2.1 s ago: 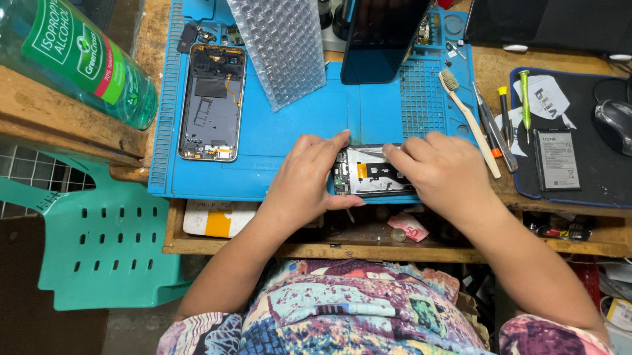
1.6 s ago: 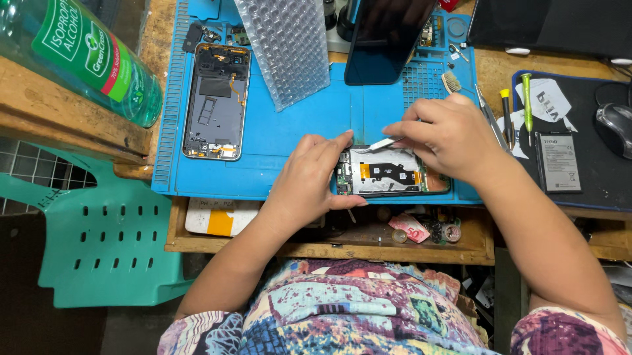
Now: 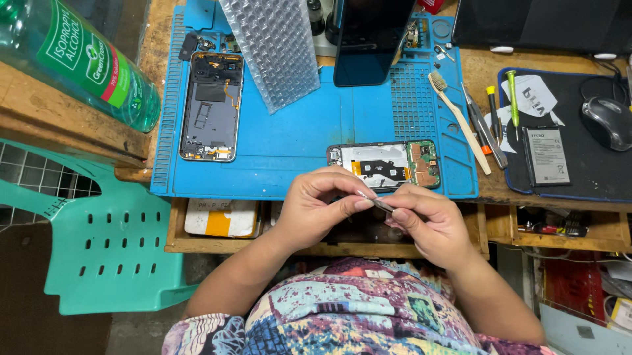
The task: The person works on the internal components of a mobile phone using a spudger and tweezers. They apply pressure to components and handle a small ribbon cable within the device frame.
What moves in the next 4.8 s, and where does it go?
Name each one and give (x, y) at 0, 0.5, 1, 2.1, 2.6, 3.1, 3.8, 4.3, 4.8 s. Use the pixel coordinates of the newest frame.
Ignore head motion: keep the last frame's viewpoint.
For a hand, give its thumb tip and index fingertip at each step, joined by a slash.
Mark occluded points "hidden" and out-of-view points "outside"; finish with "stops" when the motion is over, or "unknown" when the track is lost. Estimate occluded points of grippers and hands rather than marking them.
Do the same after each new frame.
curved-tip metal tweezers: (385, 207) (394, 222) (384, 250) (420, 204) (378, 158) (371, 154) (366, 158) stops
left hand: (364, 204)/(368, 197) (374, 213)/(371, 211) (364, 261)/(355, 248) (322, 274)/(322, 261) (322, 231)/(307, 228) (333, 219)/(325, 208) (346, 208)/(322, 134) stops
right hand: (396, 215)/(381, 204) (406, 230)/(393, 222) (391, 256)/(385, 240) (435, 212)/(423, 188) (393, 164)/(383, 151) (382, 162)/(372, 151) (376, 166)/(366, 156) stops

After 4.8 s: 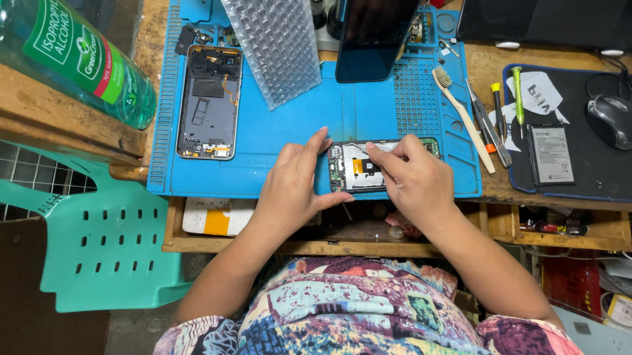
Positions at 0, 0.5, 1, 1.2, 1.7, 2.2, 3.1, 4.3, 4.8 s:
right hand: (380, 165)/(368, 148) (381, 164)/(371, 154) (387, 164)/(376, 151) (389, 162)/(381, 153) (389, 165)/(381, 156) (390, 164)/(381, 156) (387, 159)/(378, 148) (391, 171)/(376, 150) (395, 173)/(377, 155)

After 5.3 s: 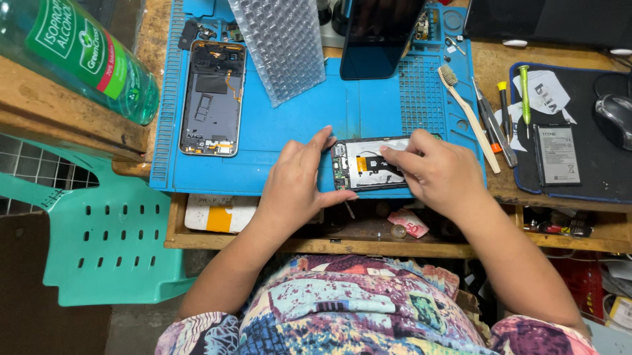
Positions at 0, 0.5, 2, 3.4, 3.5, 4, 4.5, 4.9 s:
curved-tip metal tweezers: (379, 154) (376, 152) (367, 154) (382, 209) (383, 220) (470, 185) (437, 194) (397, 204)
left hand: (353, 200)/(326, 126) (351, 201)/(326, 127) (351, 201)/(324, 129) (360, 212)/(357, 202) (359, 227)/(362, 215) (352, 176)/(338, 169) (374, 207)/(359, 139) (375, 217)/(347, 129)
right hand: (402, 166)/(383, 154) (399, 165)/(379, 152) (387, 172)/(370, 154) (396, 217)/(387, 192) (392, 228)/(381, 213) (470, 198)/(468, 185) (432, 202)/(428, 181) (389, 215)/(392, 183)

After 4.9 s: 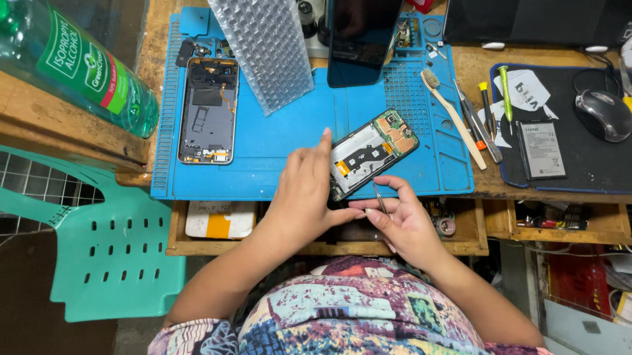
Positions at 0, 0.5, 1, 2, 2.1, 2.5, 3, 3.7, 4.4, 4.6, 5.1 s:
opened phone frame with circuit boards: (367, 155) (376, 158) (366, 172) (374, 160) (364, 157) stops
curved-tip metal tweezers: (380, 201) (409, 195) (434, 193) (453, 148) (442, 141) (384, 158) (371, 161) (396, 162) (378, 195) (376, 194) (394, 193)
left hand: (357, 214)/(324, 130) (317, 163)/(305, 107) (324, 185)/(339, 109) (335, 192)/(332, 127) (334, 191)/(330, 129) (334, 188)/(327, 128) (336, 187)/(328, 127) (339, 193)/(331, 126) (355, 178)/(361, 164) (356, 179)/(361, 165) (362, 185)/(359, 179)
right hand: (373, 212)/(375, 181) (399, 209)/(403, 167) (421, 205)/(406, 171) (433, 148)/(427, 131) (426, 147)/(430, 126) (385, 159)/(375, 149) (372, 161)/(363, 154) (384, 168)/(375, 147) (383, 197)/(368, 183) (382, 199)/(366, 183) (382, 193)/(381, 181)

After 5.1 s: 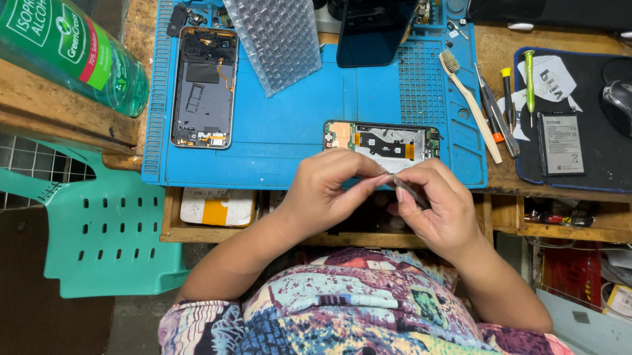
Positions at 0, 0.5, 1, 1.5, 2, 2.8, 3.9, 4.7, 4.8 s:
curved-tip metal tweezers: (412, 192) (407, 149) (394, 148) (400, 161) (406, 165) (414, 168) (415, 162) (418, 111) (416, 105)
left hand: (379, 183)/(376, 177) (323, 144)/(336, 134) (355, 180)/(350, 120) (353, 184)/(355, 111) stops
right hand: (398, 192)/(398, 179) (417, 155)/(414, 142) (397, 152)/(390, 143) (410, 166)/(396, 159) (411, 176)/(393, 161) (415, 173)/(402, 161) (405, 168)/(389, 155) (415, 116)/(413, 111) (406, 113)/(408, 105)

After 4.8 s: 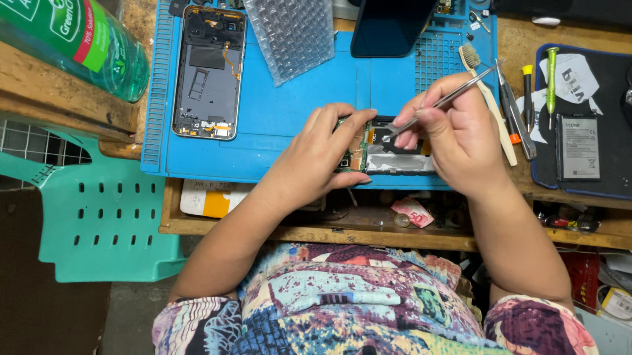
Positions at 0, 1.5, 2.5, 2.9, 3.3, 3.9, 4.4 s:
curved-tip metal tweezers: (439, 104) (423, 106) (421, 107) (415, 117) (420, 110) stops
right hand: (427, 112)/(430, 103) (399, 117)/(413, 103) (400, 113)/(418, 100) (393, 126)/(408, 114) (398, 122)/(413, 109) (397, 125)/(414, 113) (397, 118)/(415, 108)

